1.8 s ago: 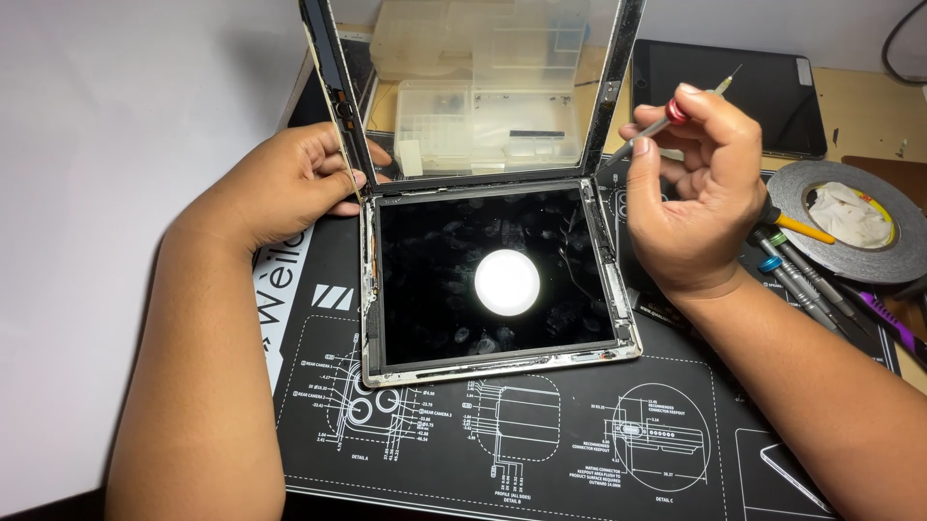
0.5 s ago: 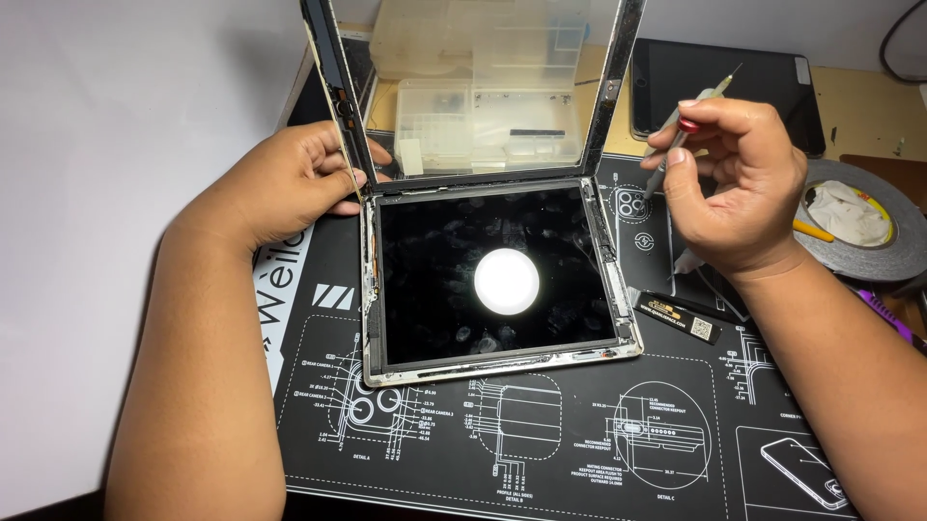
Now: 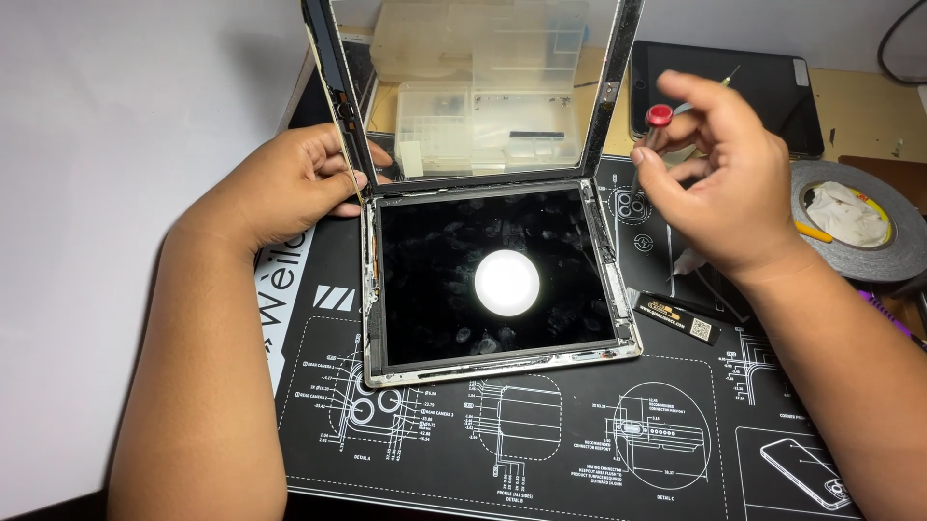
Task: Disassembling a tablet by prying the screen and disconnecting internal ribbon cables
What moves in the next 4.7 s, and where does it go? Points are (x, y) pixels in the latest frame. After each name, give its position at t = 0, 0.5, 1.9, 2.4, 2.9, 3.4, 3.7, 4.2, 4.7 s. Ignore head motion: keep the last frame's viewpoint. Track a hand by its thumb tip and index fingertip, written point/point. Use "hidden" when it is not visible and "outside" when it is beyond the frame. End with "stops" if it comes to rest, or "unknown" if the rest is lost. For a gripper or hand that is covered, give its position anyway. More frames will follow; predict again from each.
red-capped precision screwdriver: (649, 145) (653, 176) (668, 188) (673, 164) (670, 163) (666, 168) (676, 164) (666, 170) (437, 370)
right hand: (642, 153)/(665, 81) (630, 183)/(657, 214) (646, 195)/(666, 251) (644, 169)/(688, 226) (636, 161)/(673, 216) (638, 174)/(665, 218) (648, 169)/(685, 225) (630, 191)/(648, 214) (438, 393)/(442, 334)

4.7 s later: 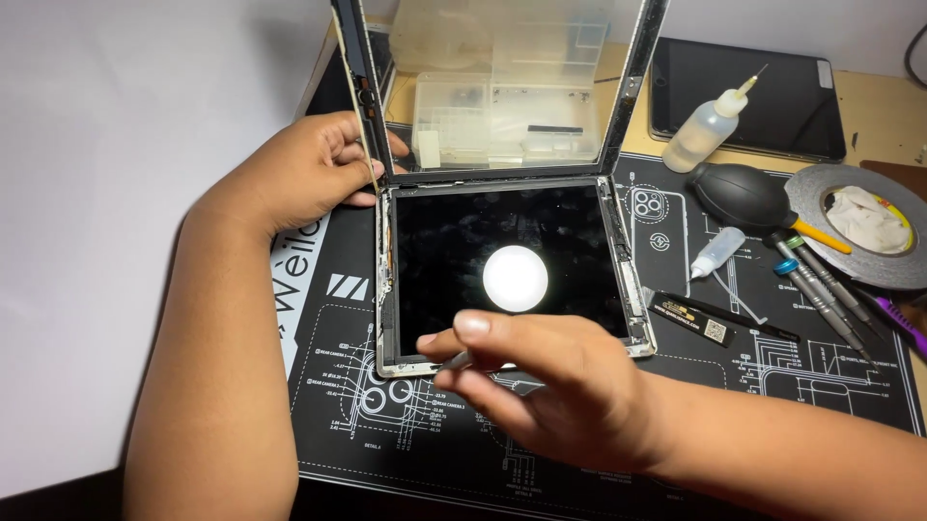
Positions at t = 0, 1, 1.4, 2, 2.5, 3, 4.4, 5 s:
red-capped precision screwdriver: (458, 360) (397, 360) (396, 360) (393, 362) (380, 367) (369, 380) (376, 386) (380, 379)
right hand: (456, 384)/(467, 324) (408, 378)/(402, 339) (411, 377)/(399, 336) (406, 376)/(398, 336) (393, 382)/(376, 346) (396, 390)/(357, 389) (406, 397)/(362, 405) (408, 391)/(379, 369)

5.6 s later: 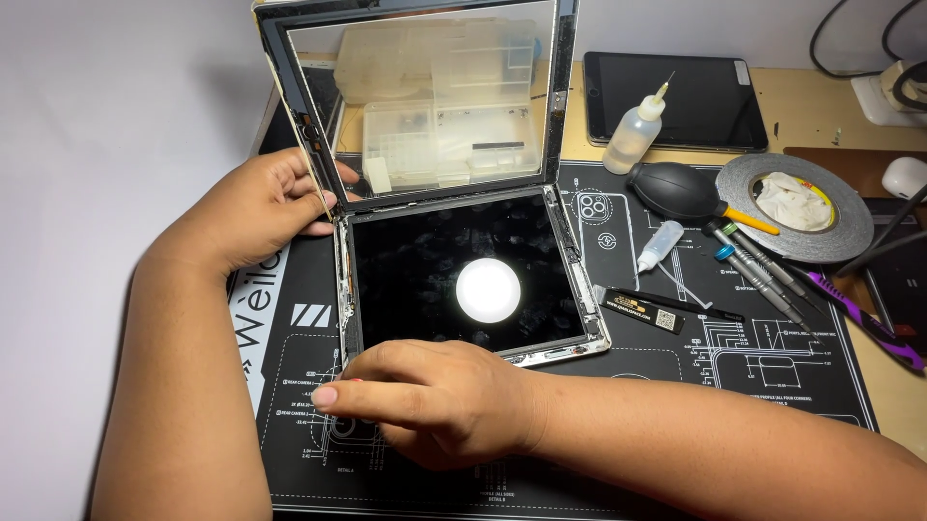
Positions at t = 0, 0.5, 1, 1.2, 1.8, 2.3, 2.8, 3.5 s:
red-capped precision screwdriver: (336, 407) (360, 394) (351, 392) (353, 380) (431, 315) (674, 179) (651, 193) (625, 255)
left hand: (339, 199)/(362, 181) (327, 210)/(359, 182) (321, 216)/(358, 182) (333, 206)/(359, 181) (320, 215)/(360, 181) (327, 209)/(359, 184) (339, 206)/(361, 185) (336, 210)/(359, 187)
right hand: (383, 408)/(327, 396) (372, 400)/(326, 387) (381, 396)/(335, 376) (381, 388)/(345, 355) (425, 338)/(441, 247) (643, 185)/(661, 169) (628, 204)/(635, 187) (605, 249)/(598, 247)

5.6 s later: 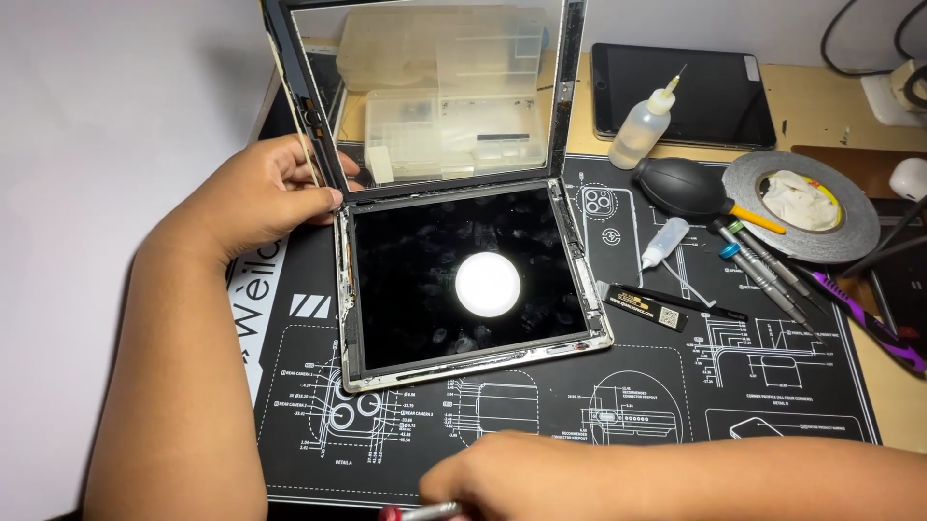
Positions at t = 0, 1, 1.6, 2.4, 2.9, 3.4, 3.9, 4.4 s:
red-capped precision screwdriver: (426, 512) (532, 367) (491, 356) (487, 357) (462, 443) (451, 458) (635, 255) (629, 260)
right hand: outside (500, 384)/(499, 357) (482, 364)/(466, 357) (480, 364)/(462, 356) (465, 451)/(444, 428) (453, 464)/(434, 450) (657, 279)/(674, 288) (663, 270)/(665, 280)

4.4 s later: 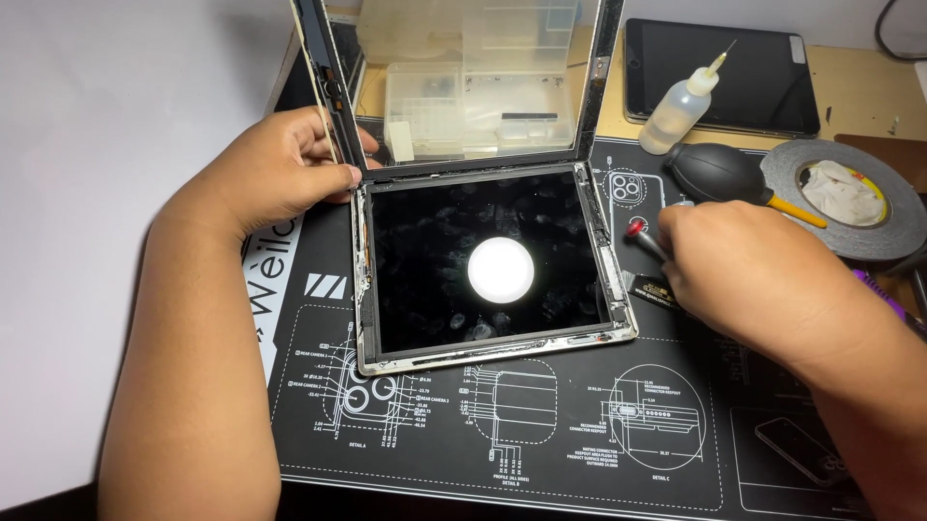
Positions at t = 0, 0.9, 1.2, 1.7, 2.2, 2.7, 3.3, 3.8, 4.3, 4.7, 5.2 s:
red-capped precision screwdriver: (656, 249) hidden hidden hidden hidden hidden hidden hidden (718, 287) stops
flat metal pry tool with black handle: (652, 291) (652, 291) (641, 288) hidden hidden hidden (655, 281) (606, 309) (524, 350) (512, 354) (508, 355)
black tweezers: hidden hidden hidden hidden hidden hidden (651, 263) (674, 276) (702, 292) stops
left hand: (355, 176)/(379, 151) (355, 177)/(377, 151) (353, 167)/(377, 151) (355, 151)/(376, 144) (354, 148)/(373, 149) (361, 151)/(373, 151) (369, 152)/(376, 150) stops
right hand: (693, 260)/(694, 271) (669, 319)/(683, 303) (674, 300)/(675, 300) (671, 298)/(668, 300) (665, 294)/(663, 298) (671, 293)/(662, 300) (683, 315)/(698, 303) (596, 332)/(610, 319) (513, 373)/(496, 346) (503, 373)/(497, 353) (504, 374)/(494, 352)

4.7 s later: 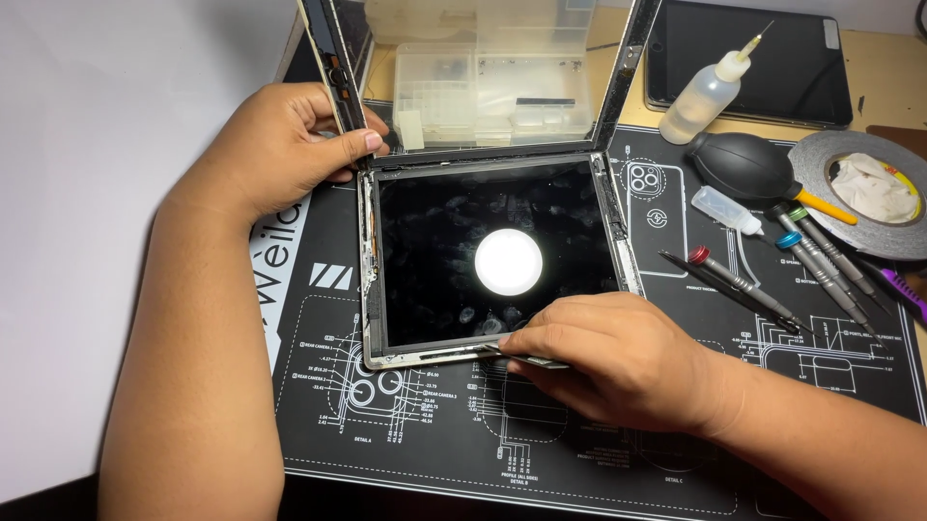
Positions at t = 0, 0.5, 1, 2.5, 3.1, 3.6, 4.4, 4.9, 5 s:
flat metal pry tool with black handle: (533, 359) (529, 360) (502, 372) (515, 368) (525, 366) (531, 360) (536, 364) stops
right hand: (514, 370)/(508, 348) (514, 370)/(504, 347) (514, 384)/(506, 379) (541, 390)/(507, 369) (541, 406)/(516, 367) (573, 416)/(527, 363) (558, 411)/(532, 369) (553, 420)/(528, 365) (551, 420)/(528, 366)

